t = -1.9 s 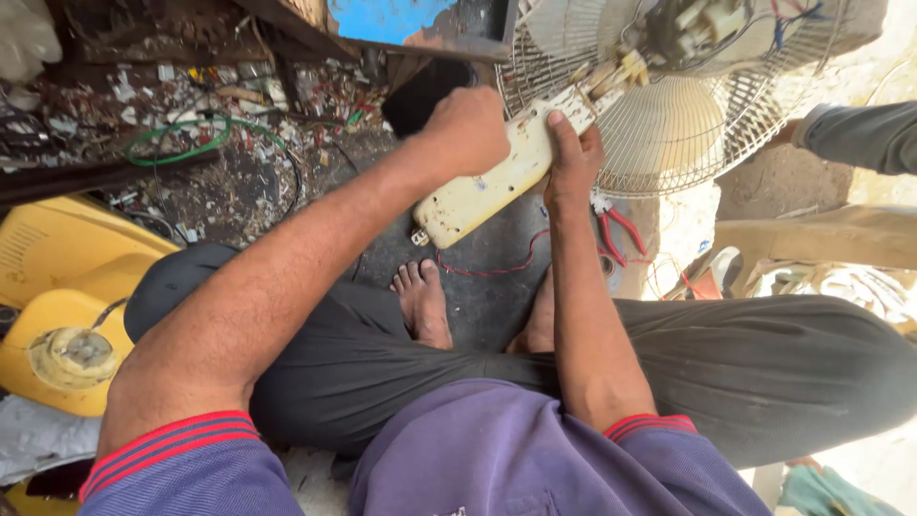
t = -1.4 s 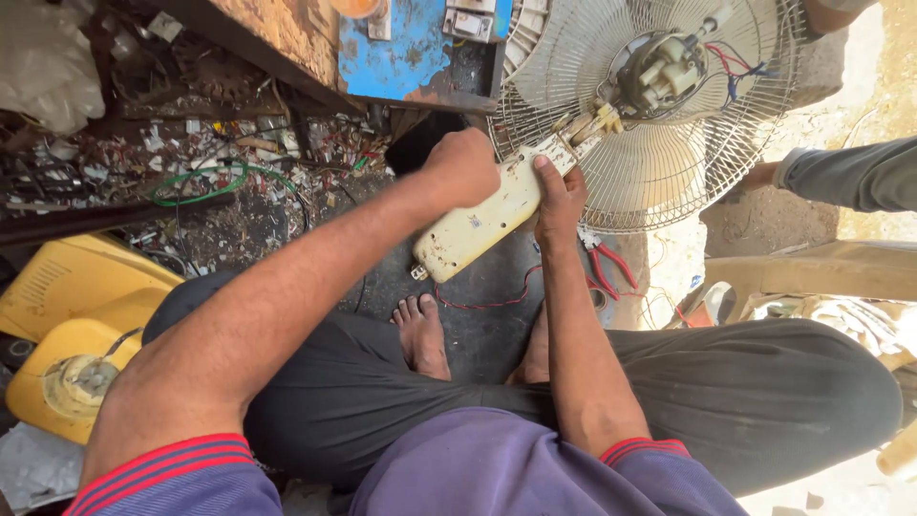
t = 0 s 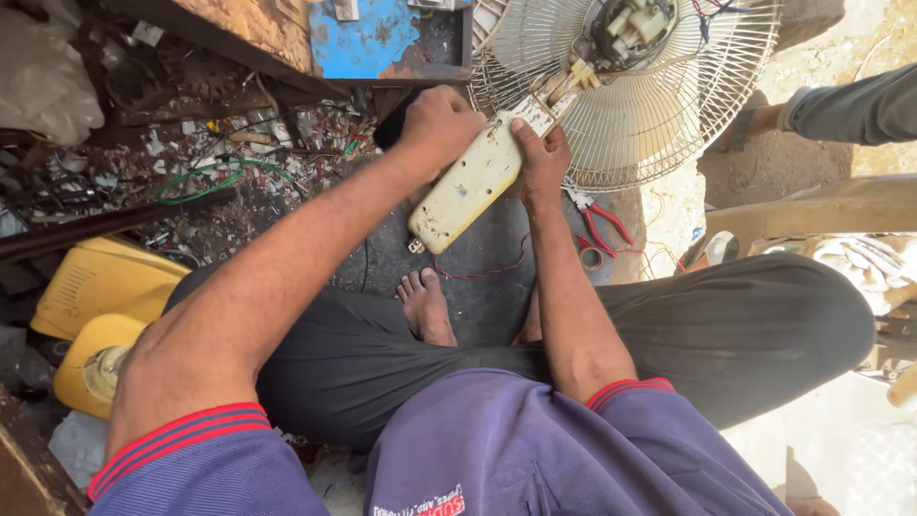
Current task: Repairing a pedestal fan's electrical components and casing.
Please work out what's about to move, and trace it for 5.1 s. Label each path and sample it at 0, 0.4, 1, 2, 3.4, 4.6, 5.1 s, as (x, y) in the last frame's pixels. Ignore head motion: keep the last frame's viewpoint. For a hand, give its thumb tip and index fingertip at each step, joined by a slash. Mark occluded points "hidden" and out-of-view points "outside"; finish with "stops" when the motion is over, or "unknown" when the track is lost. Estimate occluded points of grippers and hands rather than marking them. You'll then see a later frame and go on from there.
cream plastic fan stand casing: (481, 175) (487, 174) (485, 167) (461, 172) (448, 179) (450, 147) (450, 147)
blue-handled screwdriver: hidden hidden hidden hidden (462, 135) (441, 153) (448, 132)
left hand: (482, 120)/(478, 114) (463, 146)/(461, 142) (461, 138)/(459, 134) (431, 148)/(430, 152) (437, 139)/(441, 137) (442, 174)/(416, 150) (437, 140)/(434, 139)
right hand: (520, 123)/(527, 118) (521, 123)/(528, 115) (518, 118)/(524, 113) (530, 116)/(530, 126) (484, 156)/(495, 147) (457, 168)/(465, 152) (484, 138)/(495, 136)

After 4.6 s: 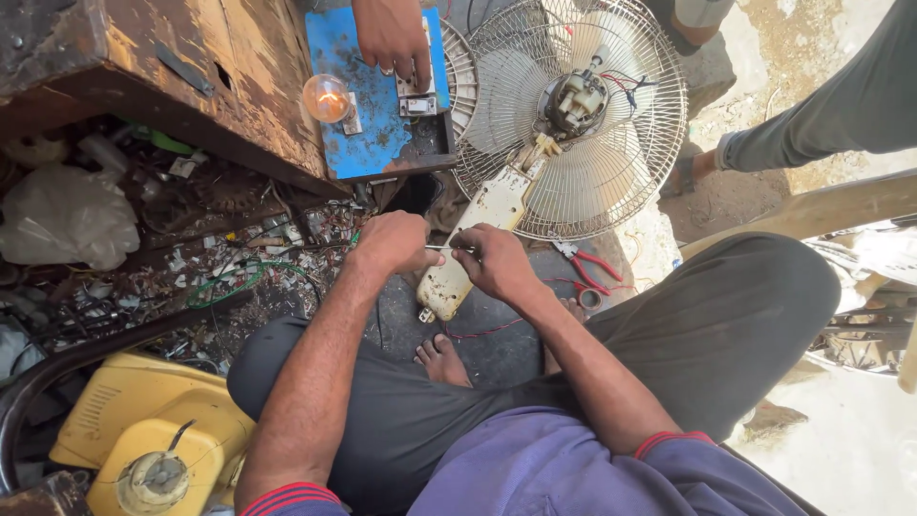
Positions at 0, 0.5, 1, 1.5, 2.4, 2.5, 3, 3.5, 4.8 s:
blue-handled screwdriver: (436, 248) (438, 229) (441, 226) (439, 240) (441, 234) (441, 233) (439, 236) (437, 236) (434, 225)
left hand: (440, 266)/(412, 249) (430, 237)/(426, 237) (412, 242)/(415, 238) (414, 250)/(423, 249) (439, 252)/(425, 247) (437, 246)/(427, 248) (413, 244)/(422, 245) (432, 254)/(420, 245) (424, 238)/(411, 240)
right hand: (453, 258)/(457, 242) (472, 228)/(480, 224) (508, 200)/(510, 208) (471, 237)/(474, 236) (482, 217)/(486, 227) (482, 218)/(486, 227) (473, 226)/(479, 225) (467, 238)/(471, 236) (486, 210)/(489, 213)

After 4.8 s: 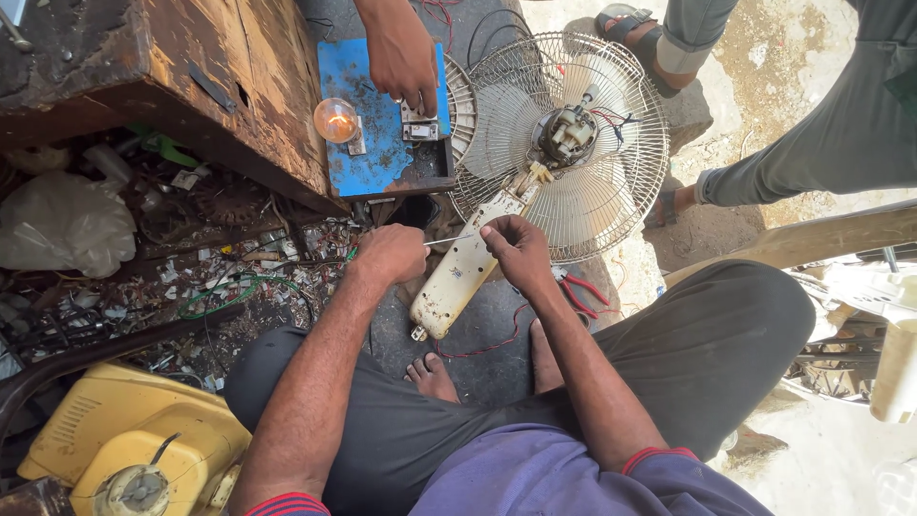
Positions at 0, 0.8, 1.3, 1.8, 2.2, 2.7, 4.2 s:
cream plastic fan stand casing: (464, 267) (464, 267) (476, 261) (488, 248) (496, 241) (518, 231) (525, 244)
blue-handled screwdriver: (434, 242) (435, 238) (442, 226) (456, 223) (470, 228) (481, 212) (495, 205)
left hand: (424, 255)/(410, 257) (422, 252)/(412, 254) (418, 235)/(423, 233) (453, 228)/(443, 223) (468, 234)/(461, 230) (503, 240)/(475, 217) (526, 227)/(495, 213)
right hand: (485, 230)/(487, 233) (475, 238)/(476, 241) (495, 236)/(515, 227) (479, 235)/(493, 222) (481, 231)/(493, 222) (558, 220)/(505, 208) (544, 219)/(509, 207)

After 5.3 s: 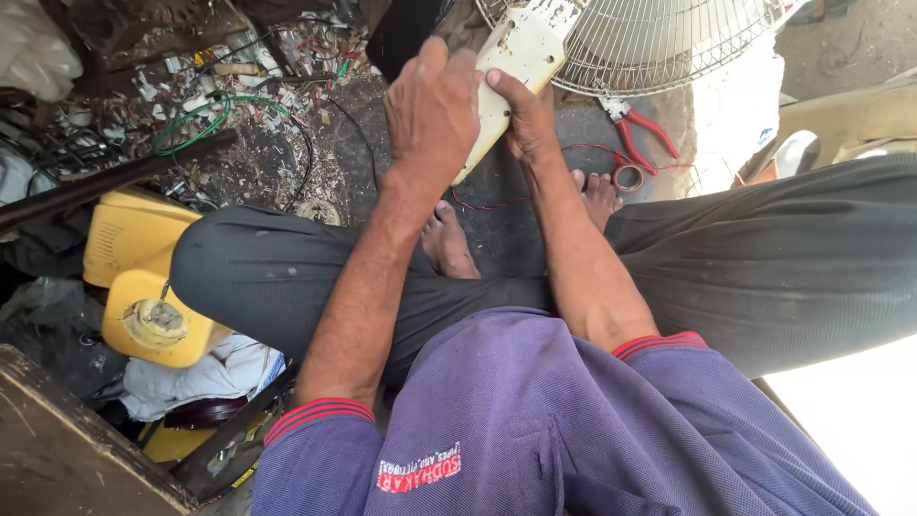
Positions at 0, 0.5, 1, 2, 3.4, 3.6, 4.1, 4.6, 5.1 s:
cream plastic fan stand casing: (496, 89) (509, 69) (522, 66) (489, 99) (516, 65) (521, 62) (546, 49) (553, 43) (496, 101)
left hand: (480, 75)/(462, 77) (489, 87)/(482, 67) (497, 73)/(494, 58) (488, 52)/(494, 59) (483, 69)/(477, 53) (485, 67)/(478, 57) (496, 52)/(489, 47) (501, 40)/(499, 49) (414, 56)/(419, 63)
right hand: (495, 76)/(499, 51) (500, 75)/(505, 52) (503, 77)/(519, 48) (495, 73)/(514, 44) (497, 76)/(511, 49) (502, 76)/(513, 47) (509, 77)/(518, 46) (505, 79)/(516, 47) (509, 70)/(523, 57)

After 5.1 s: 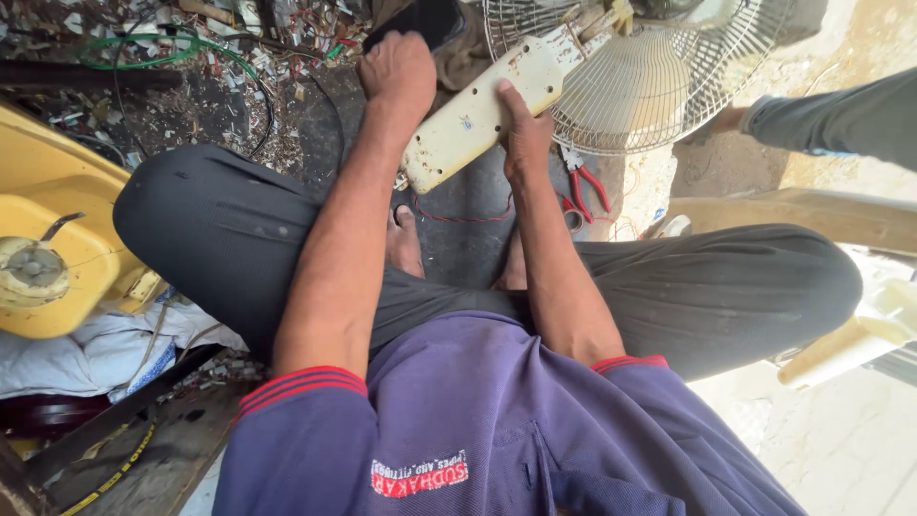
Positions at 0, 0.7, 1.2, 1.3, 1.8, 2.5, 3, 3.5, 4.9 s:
cream plastic fan stand casing: (481, 113) (460, 119) (455, 118) (451, 120) (478, 111) (481, 118) (474, 119) (493, 107) (495, 107)
blue-handled screwdriver: hidden (357, 105) (357, 105) (357, 105) (357, 105) (357, 105) (385, 80) hidden hidden
left hand: (413, 49)/(414, 57) (513, 115)/(489, 42) (520, 115)/(495, 43) (518, 114)/(498, 43) (522, 108)/(497, 37) (448, 81)/(431, 72) (368, 97)/(369, 97) (486, 78)/(467, 79) (487, 64)/(487, 53)
right hand: (504, 86)/(510, 82) (559, 79)/(563, 69) (536, 58)/(566, 32) (527, 61)/(559, 40) (562, 45)/(553, 49) (552, 35)/(538, 47) (536, 38)/(538, 74) (538, 42)/(530, 57) (531, 39)/(546, 43)

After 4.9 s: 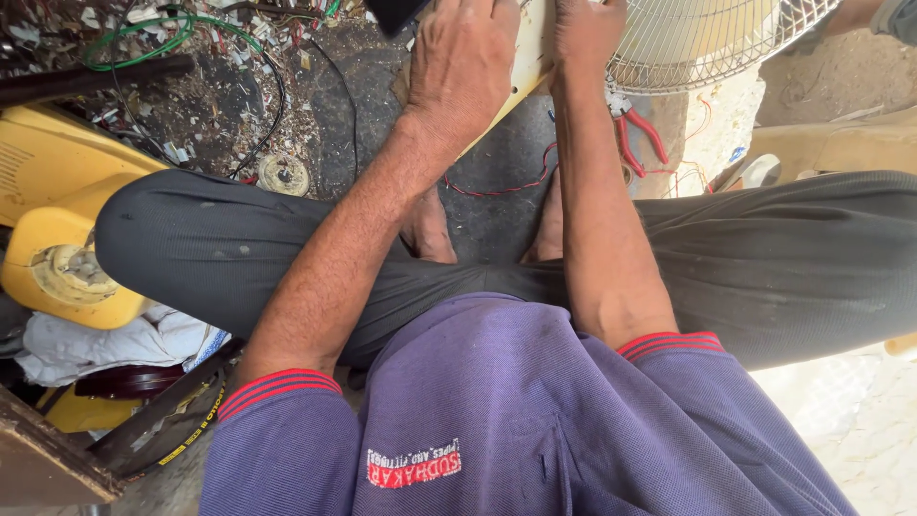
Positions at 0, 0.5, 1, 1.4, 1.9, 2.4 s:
cream plastic fan stand casing: (524, 64) (516, 73) (497, 75) (511, 70) (500, 96) (497, 113)
blue-handled screwdriver: hidden hidden (507, 6) (514, 16) (522, 30) (531, 44)
left hand: (499, 26)/(499, 12) (503, 7)/(500, 0) (493, 16)/(492, 10) (502, 17)/(488, 26) (542, 30)/(517, 10) (504, 63)/(514, 50)
right hand: outside outside outside outside outside/(591, 11) (555, 9)/(581, 23)

